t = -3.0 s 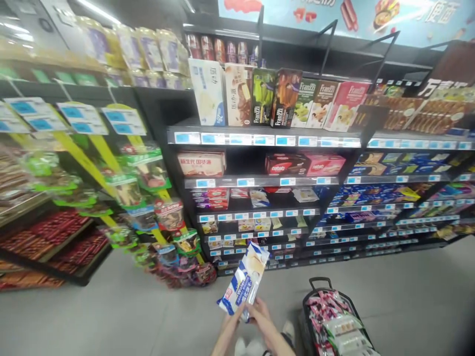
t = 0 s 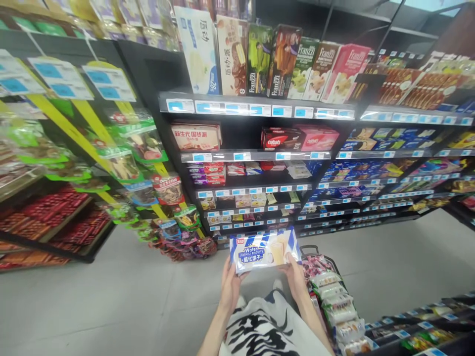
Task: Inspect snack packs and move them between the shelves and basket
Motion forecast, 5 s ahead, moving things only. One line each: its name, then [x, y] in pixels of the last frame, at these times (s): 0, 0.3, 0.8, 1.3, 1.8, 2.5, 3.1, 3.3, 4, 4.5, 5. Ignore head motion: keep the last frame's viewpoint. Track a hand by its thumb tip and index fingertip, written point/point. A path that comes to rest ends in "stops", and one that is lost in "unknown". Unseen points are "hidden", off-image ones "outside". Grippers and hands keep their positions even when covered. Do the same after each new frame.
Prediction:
blue and white wafer pack: [264, 250] [263, 247] [258, 247] [267, 272] [284, 273] [278, 266] [256, 251] [257, 251] [256, 262] stops
left hand: [234, 261]/[234, 252] [236, 264]/[233, 254] [238, 269]/[229, 255] [251, 287]/[253, 279] [251, 293]/[263, 288] [261, 279]/[256, 262] [233, 255]/[226, 250] [230, 255]/[227, 252] [223, 264]/[220, 268] [212, 260]/[220, 254] [222, 263]/[220, 249]
right hand: [286, 255]/[284, 255] [286, 250]/[284, 251] [281, 248]/[278, 252] [296, 247]/[279, 244] [313, 254]/[294, 244] [309, 256]/[295, 247] [279, 258]/[279, 252] [279, 260]/[280, 251] [281, 253]/[273, 251] [289, 254]/[283, 251] [290, 255]/[282, 249]

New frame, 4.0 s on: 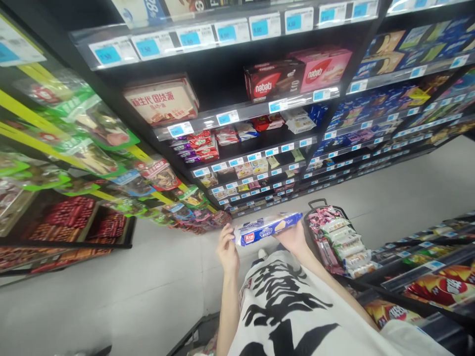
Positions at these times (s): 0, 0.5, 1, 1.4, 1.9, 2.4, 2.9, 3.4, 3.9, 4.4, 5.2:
blue and white wafer pack: [267, 228] [268, 229] [269, 230] [269, 230] [266, 230] [270, 240] [270, 242] [267, 237] [270, 235] [267, 224] [261, 225]
left hand: [235, 236]/[233, 240] [223, 236]/[229, 228] [234, 236]/[229, 223] [234, 235]/[228, 222] [248, 238]/[242, 228] [250, 261]/[244, 243] [249, 262]/[244, 245] [249, 257]/[244, 239] [231, 245]/[235, 234] [237, 226]/[240, 227] [239, 226]/[236, 217]
right hand: [291, 215]/[283, 215] [300, 215]/[293, 213] [301, 216]/[292, 212] [301, 217]/[292, 212] [292, 221]/[290, 216] [289, 241]/[285, 223] [289, 239]/[282, 225] [289, 241]/[281, 221] [295, 218]/[285, 213] [289, 218]/[284, 218] [286, 217]/[285, 216]

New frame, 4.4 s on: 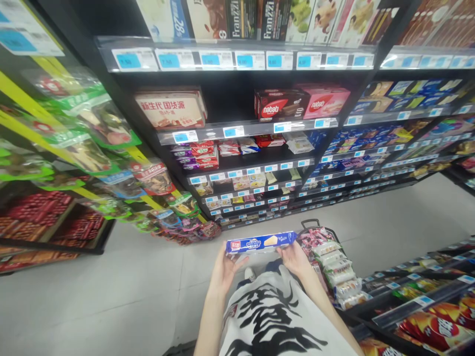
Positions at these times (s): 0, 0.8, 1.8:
blue and white wafer pack: [260, 242] [254, 243] [264, 157]
left hand: [228, 242]/[232, 243] [231, 242]/[228, 232] [235, 230]/[237, 226]
right hand: [284, 238]/[279, 237] [281, 237]/[279, 236] [273, 169]/[271, 165]

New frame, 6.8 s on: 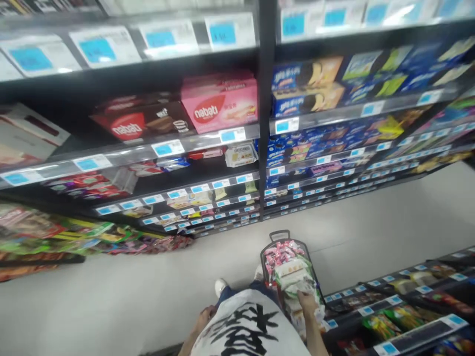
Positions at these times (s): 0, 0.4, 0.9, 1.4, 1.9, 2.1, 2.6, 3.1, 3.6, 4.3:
white and green biscuit pack: hidden hidden [247, 277] [245, 279] [230, 288] [228, 288] [217, 290] [214, 291] [220, 281] [232, 275]

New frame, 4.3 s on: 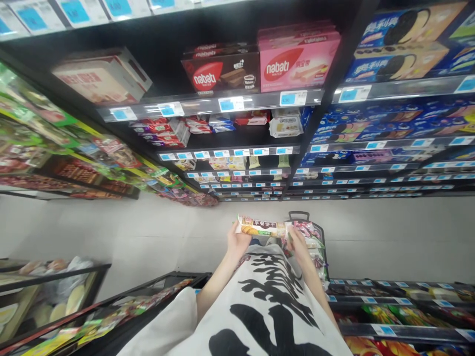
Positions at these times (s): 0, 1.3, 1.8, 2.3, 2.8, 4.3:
left hand: [239, 220]/[242, 216] [241, 214]/[243, 212] [255, 227]/[249, 209] [257, 221]/[252, 208] [253, 212]/[252, 200] [249, 219]/[249, 200]
right hand: [289, 227]/[289, 235] [288, 234]/[283, 229] [297, 235]/[291, 245] [283, 241]/[287, 225] [282, 243]/[274, 246] [285, 239]/[271, 247]

